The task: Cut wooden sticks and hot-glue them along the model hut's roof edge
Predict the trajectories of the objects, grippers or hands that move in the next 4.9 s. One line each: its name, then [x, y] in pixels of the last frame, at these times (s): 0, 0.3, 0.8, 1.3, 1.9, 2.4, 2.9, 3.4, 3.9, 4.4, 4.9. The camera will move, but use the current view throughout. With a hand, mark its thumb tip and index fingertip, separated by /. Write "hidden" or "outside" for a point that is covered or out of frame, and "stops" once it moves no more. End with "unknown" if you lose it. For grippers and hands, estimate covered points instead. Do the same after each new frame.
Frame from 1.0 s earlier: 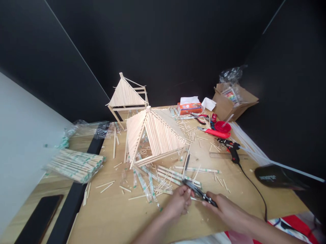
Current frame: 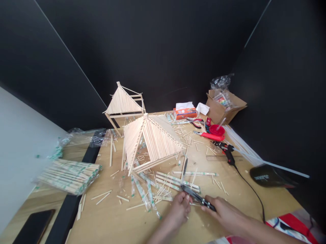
grey-black cutting shears: [198, 197] [197, 197] [207, 167] stops
wooden stick: [185, 170] [180, 164] [180, 164] [183, 158] [187, 167] [157, 160] [140, 143] [141, 144] [145, 150] stops
right hand: [203, 206]/[207, 211] [201, 205]/[205, 209] [208, 174]/[212, 166] [207, 167]/[215, 162] [187, 171]/[186, 171] [164, 172]/[162, 171] [148, 156]/[143, 154] [149, 157]/[145, 153] [149, 161]/[152, 162] [154, 164]/[155, 160] [155, 162]/[157, 158]

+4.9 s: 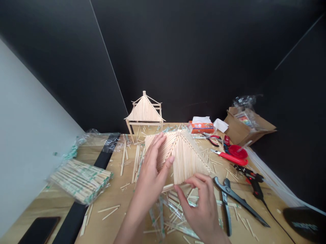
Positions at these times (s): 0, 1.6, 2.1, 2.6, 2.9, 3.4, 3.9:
black and orange hot glue gun: [253, 179] [256, 172] [244, 175] [225, 179] [208, 183] stops
right hand: [181, 185]/[186, 182] [249, 175]/[250, 180] unknown

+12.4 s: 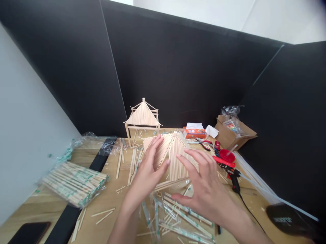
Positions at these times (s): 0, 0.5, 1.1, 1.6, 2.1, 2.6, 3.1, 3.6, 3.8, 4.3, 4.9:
right hand: [177, 189]/[180, 158] [171, 177]/[169, 151] [173, 178]/[169, 152] [173, 176]/[169, 151] [178, 179]/[172, 156] [175, 176]/[173, 150] [175, 177]/[168, 156] [195, 175]/[209, 148] [195, 172]/[200, 152] [196, 174]/[195, 157] [199, 171]/[201, 150]

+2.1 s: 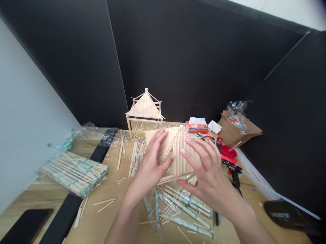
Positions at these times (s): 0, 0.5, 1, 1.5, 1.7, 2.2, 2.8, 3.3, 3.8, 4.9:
stick hut model with nearly covered roof: [177, 155] [177, 155] [177, 155] [178, 157] [179, 157] [180, 157] [181, 158] [181, 164] [182, 162] [178, 164]
left hand: [172, 154]/[169, 132] [172, 154]/[168, 132] [173, 154]/[168, 132] [172, 154]/[167, 132] [171, 154]/[166, 132] [174, 154]/[165, 131] [174, 155]/[167, 132] [170, 159]/[164, 134] [173, 158]/[167, 133] [174, 161]/[170, 135]
right hand: [182, 174]/[179, 151] [179, 171]/[179, 145] [179, 172]/[173, 151] [200, 171]/[218, 144] [199, 168]/[206, 147] [200, 169]/[199, 152] [203, 167]/[206, 145] unknown

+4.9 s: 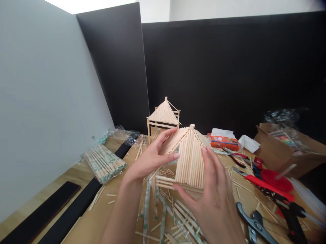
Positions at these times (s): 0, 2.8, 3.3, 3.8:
black and orange hot glue gun: [288, 209] hidden hidden [215, 184]

